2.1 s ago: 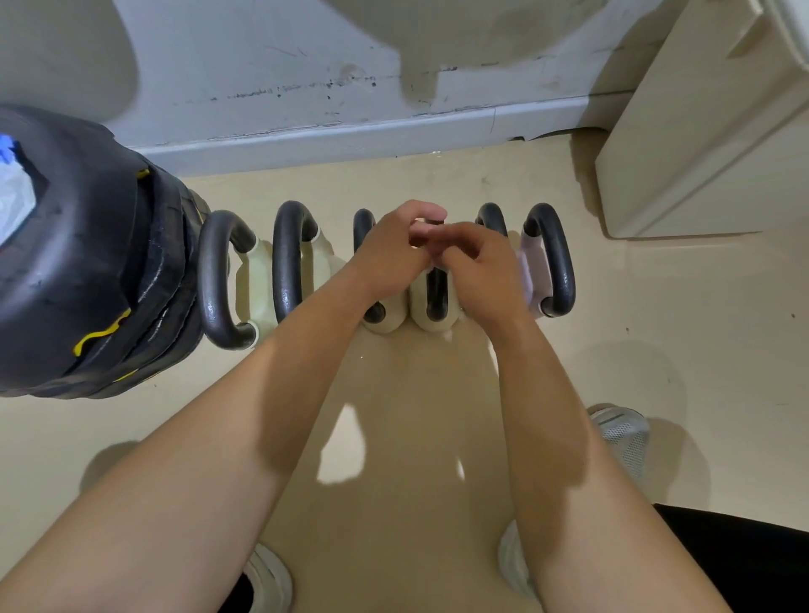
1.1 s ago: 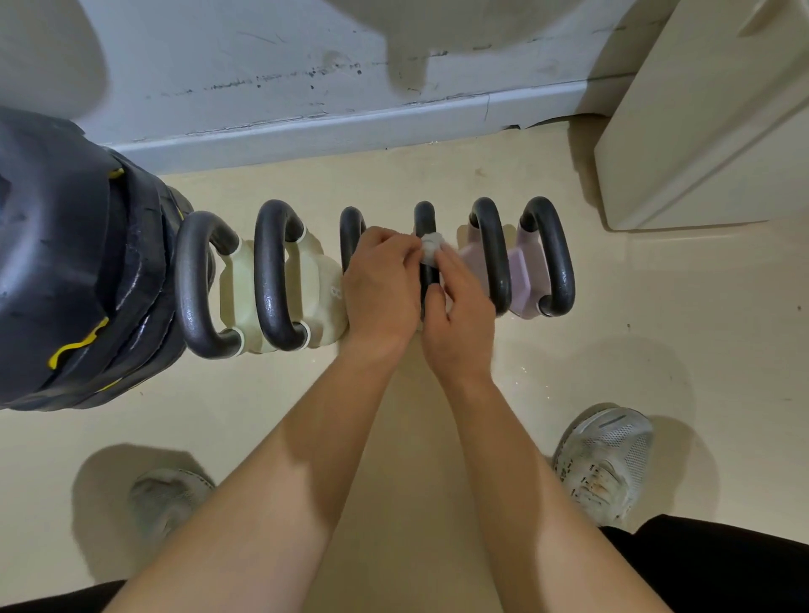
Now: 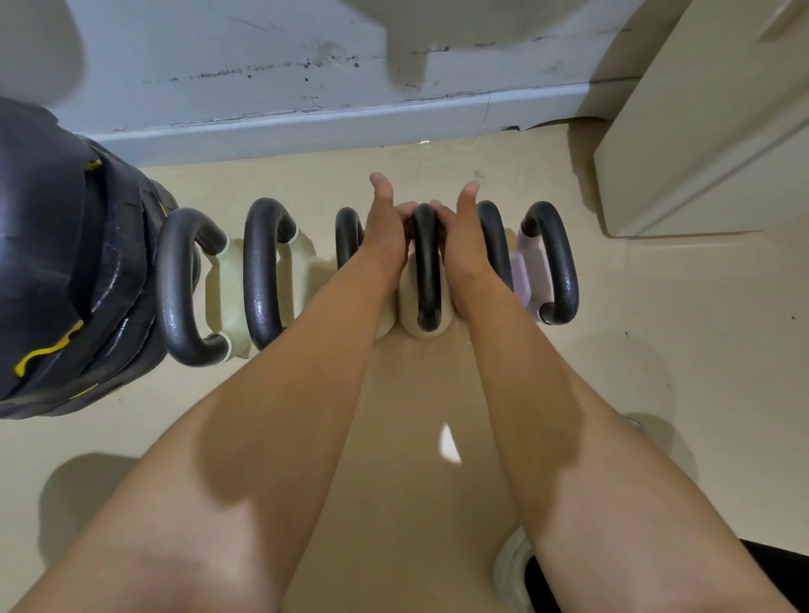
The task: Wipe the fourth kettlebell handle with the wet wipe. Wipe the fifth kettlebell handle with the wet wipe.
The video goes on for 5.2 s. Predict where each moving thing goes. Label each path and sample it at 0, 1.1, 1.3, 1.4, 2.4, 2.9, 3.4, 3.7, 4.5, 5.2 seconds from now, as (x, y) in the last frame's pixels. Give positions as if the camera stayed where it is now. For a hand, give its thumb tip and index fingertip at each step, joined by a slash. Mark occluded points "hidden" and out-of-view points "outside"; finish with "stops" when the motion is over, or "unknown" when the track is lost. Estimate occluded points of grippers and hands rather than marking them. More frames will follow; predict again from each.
white wet wipe: hidden (433, 334) (430, 343) (430, 342) (433, 267) (460, 249) (503, 244) (498, 254) (504, 245) (496, 292)
left hand: (382, 168)/(437, 214) (415, 321)/(457, 333) (411, 306)/(460, 320) (408, 302)/(459, 320) (422, 274)/(418, 278) (435, 223)/(444, 225) (457, 228)/(464, 217) (467, 273)/(471, 274) (473, 260)/(481, 266) (474, 291)/(483, 298)
right hand: (465, 181)/(421, 202) (451, 335)/(409, 324) (452, 338)/(413, 320) (451, 338)/(411, 323) (487, 287)/(441, 291) (458, 274)/(460, 287) (562, 268)/(554, 290) (519, 237)/(490, 260) (498, 254)/(489, 270) (507, 268)/(504, 261)

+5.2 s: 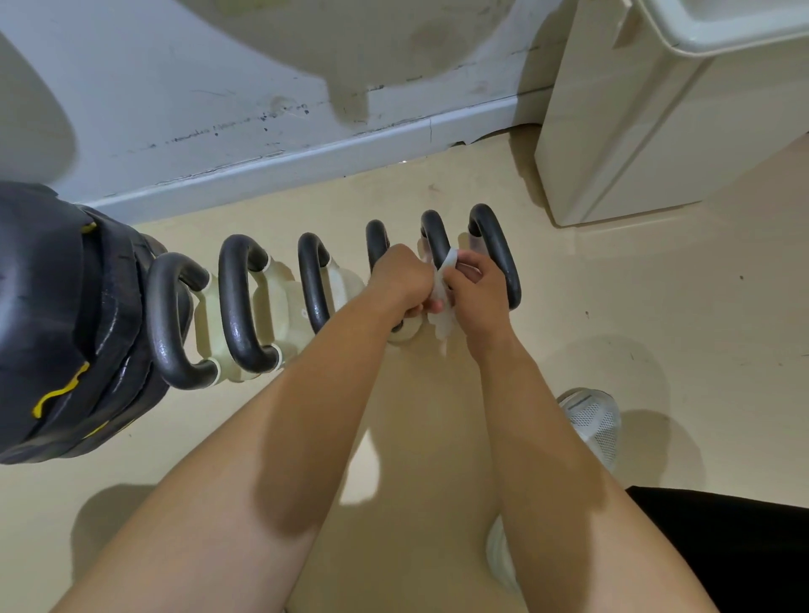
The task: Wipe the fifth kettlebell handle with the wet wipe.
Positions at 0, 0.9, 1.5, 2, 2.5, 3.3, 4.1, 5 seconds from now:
white wet wipe: (442, 288) (522, 234) (473, 246) (464, 250) (444, 258) (446, 263) (461, 263) (426, 209)
left hand: (422, 290)/(429, 294) (530, 173)/(533, 197) (425, 277)/(439, 280) (425, 273)/(426, 269) (431, 268)/(427, 249) (438, 275)/(449, 249) (440, 253)/(442, 260) (419, 166)/(428, 204)
right hand: (450, 266)/(447, 260) (431, 285)/(456, 256) (445, 283)/(453, 269) (449, 272)/(452, 258) (437, 278)/(430, 262) (467, 276)/(468, 248) (487, 267)/(474, 248) (450, 171)/(411, 201)

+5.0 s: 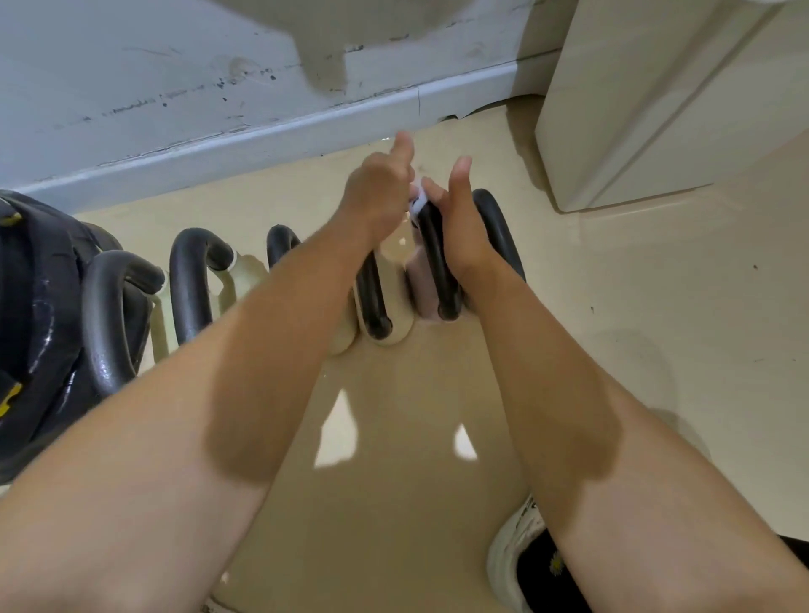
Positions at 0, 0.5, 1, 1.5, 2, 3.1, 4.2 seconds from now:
white wet wipe: (418, 196) (428, 220) (438, 246) (453, 331) (451, 313) (452, 324) (449, 241)
left hand: (409, 144)/(420, 190) (393, 142)/(417, 189) (435, 228)/(472, 264) (430, 308)/(470, 294) (411, 297)/(456, 286) (464, 327)/(458, 297) (423, 241)/(434, 239)
right hand: (448, 151)/(400, 186) (451, 149)/(408, 206) (440, 242)/(416, 274) (473, 314)/(430, 306) (490, 297)/(455, 283) (477, 304)/(453, 293) (490, 249)/(493, 253)

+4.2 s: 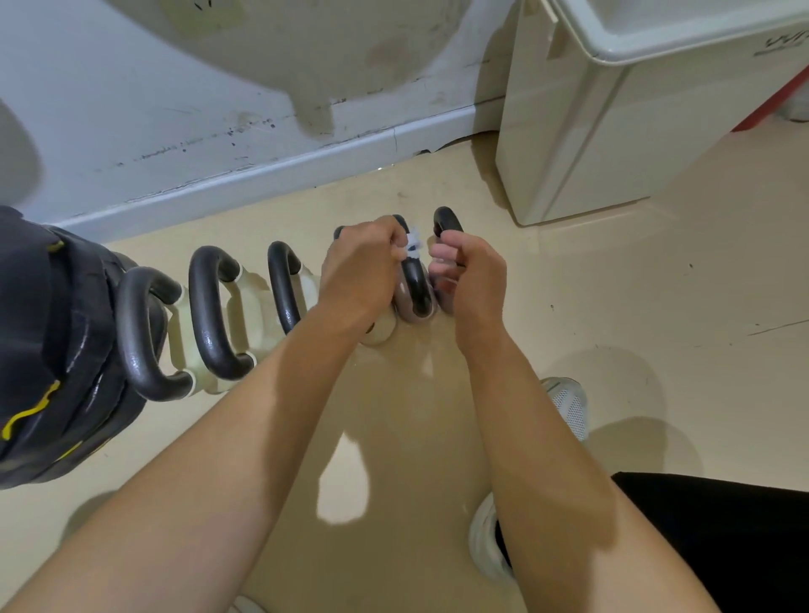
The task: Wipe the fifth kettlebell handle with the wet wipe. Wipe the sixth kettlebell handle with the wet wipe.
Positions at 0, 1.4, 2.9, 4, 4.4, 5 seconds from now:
white wet wipe: (412, 245) (460, 245) (455, 237) (459, 241) (449, 212) (439, 240)
left hand: (391, 246)/(400, 245) (449, 250)/(461, 260) (460, 170)/(463, 176) (455, 237)/(461, 237) (435, 198)/(444, 202) (430, 213)/(442, 213)
right hand: (443, 249)/(443, 250) (489, 210)/(446, 246) (453, 258)/(466, 248) (461, 241)/(462, 231) (459, 213)/(452, 213) (451, 221)/(442, 223)

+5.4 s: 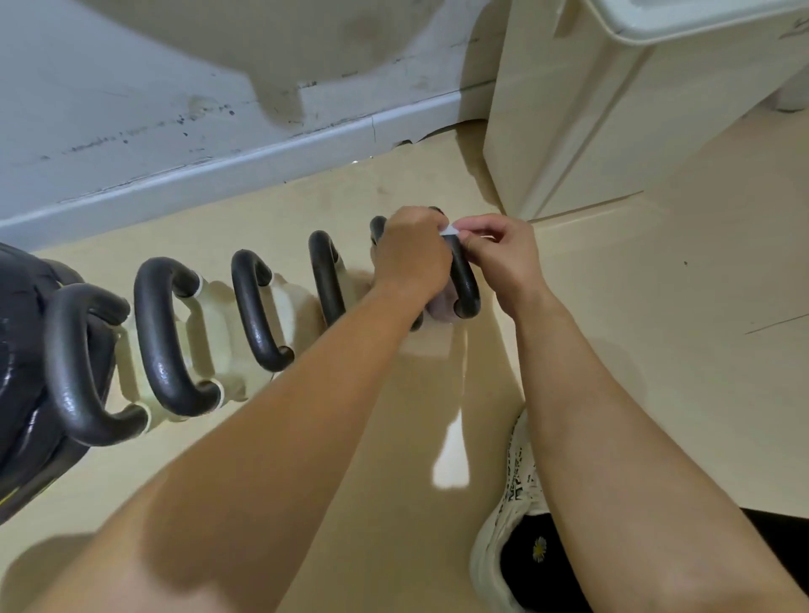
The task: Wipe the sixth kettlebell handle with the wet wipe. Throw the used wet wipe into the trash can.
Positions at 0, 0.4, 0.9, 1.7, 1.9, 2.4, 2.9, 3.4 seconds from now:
white wet wipe: (449, 231) (474, 291) (472, 317) (457, 253) (452, 234) (492, 307) (609, 34) outside
left hand: (440, 230)/(447, 230) (466, 281)/(469, 292) (467, 315)/(467, 305) (458, 264)/(459, 249) (468, 260)/(444, 223) (483, 306)/(497, 305) outside outside
right hand: (462, 239)/(453, 232) (484, 300)/(474, 295) (486, 314)/(475, 301) (471, 247)/(458, 236) (463, 229)/(444, 216) (502, 318)/(507, 279) (602, 229)/(596, 275) outside

